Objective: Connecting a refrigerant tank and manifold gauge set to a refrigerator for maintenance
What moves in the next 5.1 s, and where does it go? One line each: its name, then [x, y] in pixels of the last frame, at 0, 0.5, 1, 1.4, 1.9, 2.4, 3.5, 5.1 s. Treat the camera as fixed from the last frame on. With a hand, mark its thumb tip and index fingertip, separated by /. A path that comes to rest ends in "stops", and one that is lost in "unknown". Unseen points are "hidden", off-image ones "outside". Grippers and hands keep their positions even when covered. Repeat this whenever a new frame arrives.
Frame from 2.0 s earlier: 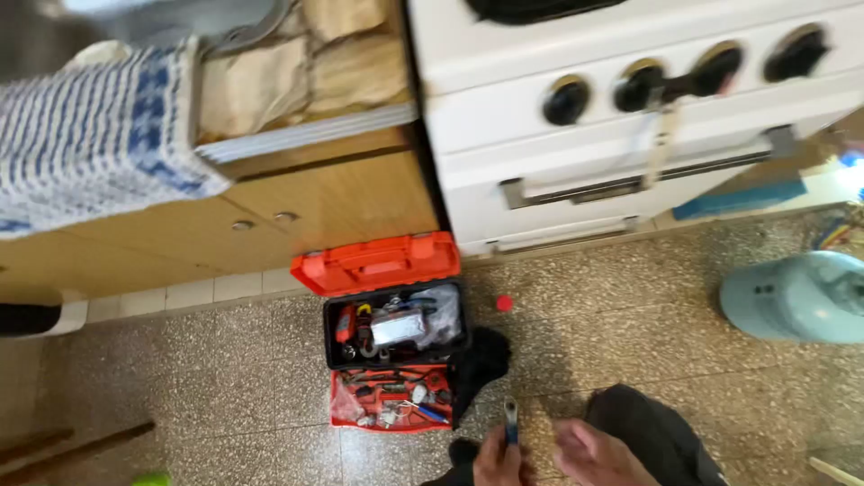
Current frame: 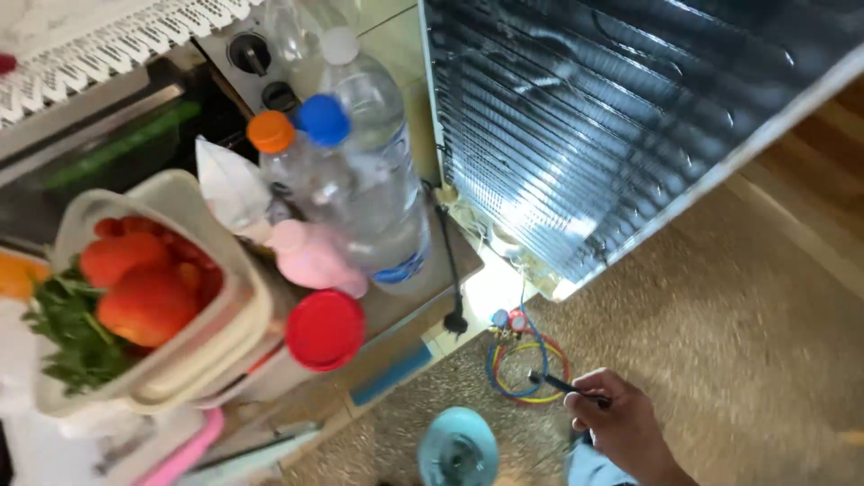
small ratchet wrench: [567, 387] [575, 387] [488, 418] [486, 451] [477, 430] [508, 456] [541, 417] [518, 439]
yellow charging hose: [529, 398] [529, 398] [529, 398] [529, 398] [529, 398] [542, 409] [518, 418] [505, 435]
right hand: [570, 398]/[574, 395] [564, 402]/[570, 405] [477, 420]/[494, 419] [490, 402]/[482, 402] [549, 396]/[551, 396] [571, 391]/[572, 391] [562, 405]/[567, 402] [576, 400]/[572, 407]

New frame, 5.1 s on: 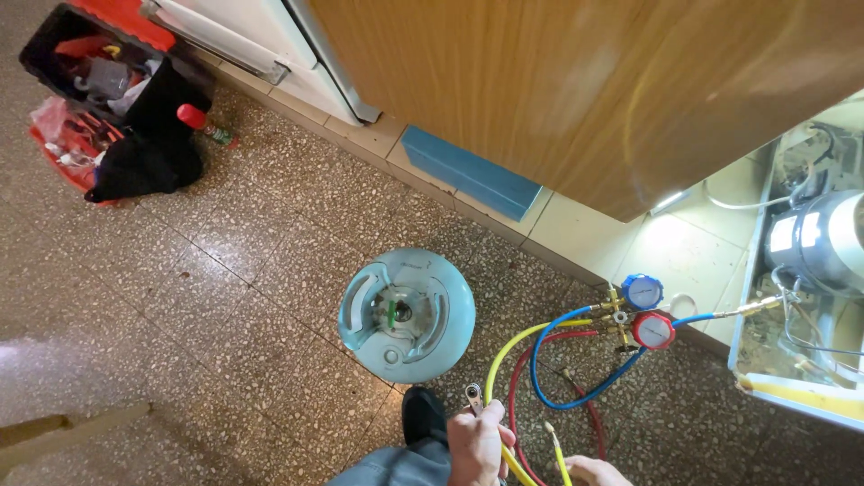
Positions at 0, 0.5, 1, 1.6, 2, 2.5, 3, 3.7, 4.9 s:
small ratchet wrench: [475, 402] [490, 408] [332, 293] [394, 296] [440, 302] [463, 311] [477, 315] [494, 324] [478, 299]
light blue refrigerant tank: [406, 315] [406, 315] [410, 316] [424, 322] [432, 317] [440, 319] stops
yellow charging hose: [497, 392] [473, 368] [492, 383] [418, 320] [367, 278] [405, 242] [402, 241] [408, 251] [395, 270]
left hand: [498, 402]/[508, 436] [490, 411]/[485, 420] [345, 292]/[333, 294] [399, 308]/[395, 301] [451, 320]/[434, 315] [471, 323]/[442, 324] [466, 331]/[455, 328] [487, 337]/[471, 336] [478, 313]/[457, 314]
right hand: [576, 475]/[558, 469] [622, 373]/[598, 374] [521, 293]/[508, 288] [460, 299]/[454, 300] [465, 350]/[457, 345] [473, 358]/[469, 350] [481, 350]/[490, 366] [487, 374]/[494, 366] [479, 358]/[482, 344]

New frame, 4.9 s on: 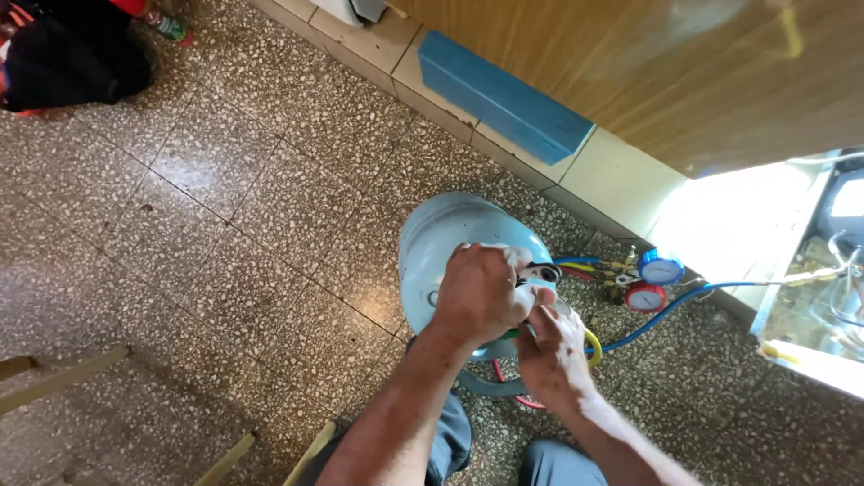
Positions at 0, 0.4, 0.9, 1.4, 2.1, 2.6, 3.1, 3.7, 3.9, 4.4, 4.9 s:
small ratchet wrench: [537, 273] [531, 273] [533, 273] [537, 274] [528, 265] [517, 252] [517, 254] [529, 262] [522, 257] [513, 247] [511, 247]
yellow charging hose: [594, 346] [597, 346] [602, 349] [601, 349] [601, 344] [609, 340] [612, 348] [627, 360] [618, 359] [608, 351] [633, 343]
left hand: [536, 289]/[511, 290] [544, 289]/[508, 289] [515, 293]/[516, 290] [517, 291]/[528, 281] [544, 277]/[513, 284] [533, 267]/[515, 274] [534, 265]/[513, 270] [536, 272]/[526, 281] [532, 268]/[521, 275] [526, 257]/[512, 264] [531, 254]/[513, 265]
right hand: [520, 330]/[523, 313] [518, 326]/[519, 302] [517, 313]/[519, 321] [524, 312]/[526, 326] [519, 313]/[518, 320] [511, 305]/[518, 312] [511, 297]/[519, 324] [522, 311]/[528, 322] [515, 302]/[518, 318] [509, 290]/[512, 311] [516, 299]/[521, 304]

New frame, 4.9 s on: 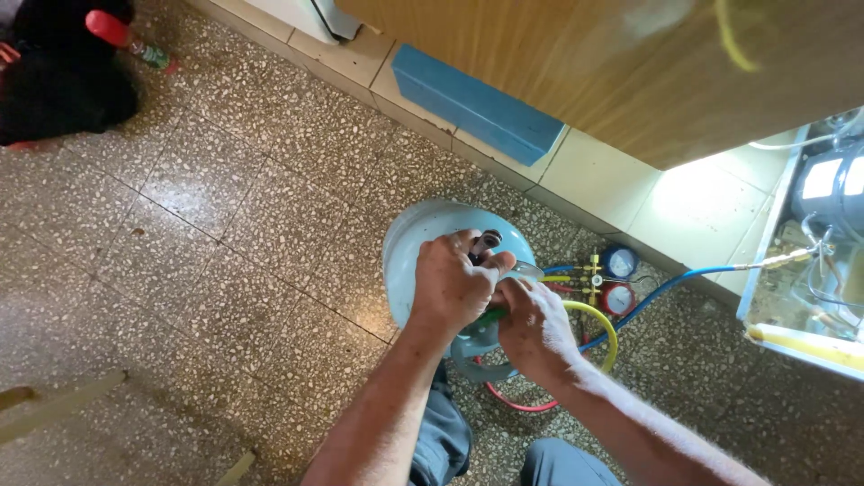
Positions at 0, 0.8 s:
yellow charging hose: [609, 333] [586, 336]

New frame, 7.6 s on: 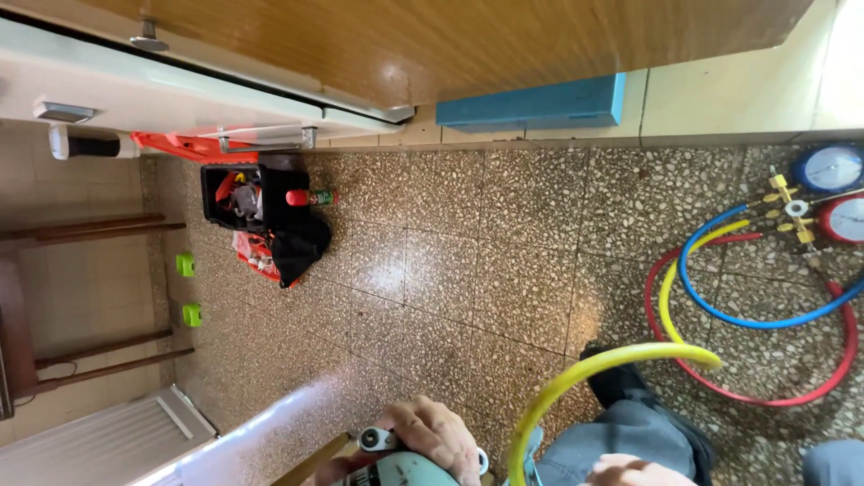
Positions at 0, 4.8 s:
right hand: [455, 464]/[477, 485] [599, 247]/[589, 245]

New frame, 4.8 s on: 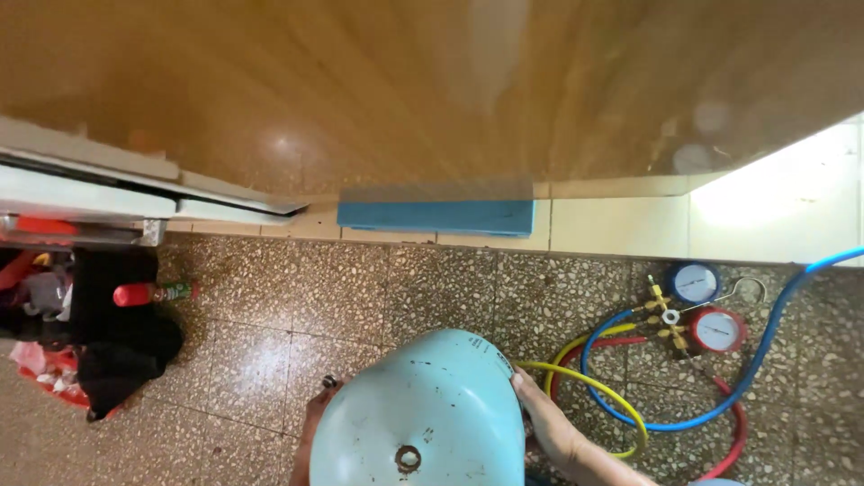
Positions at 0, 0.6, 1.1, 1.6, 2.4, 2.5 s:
small ratchet wrench: hidden outside outside [716, 447] [782, 449] [774, 442]
manifold gauge set with red and blue dials: [690, 311] [690, 311] [748, 327] [781, 354] [792, 316] [781, 296]
right hand: [515, 374]/[501, 365] [643, 335]/[638, 337] [689, 342]/[682, 349] [724, 376]/[725, 373] [746, 361]/[756, 351] [740, 348]/[749, 341]

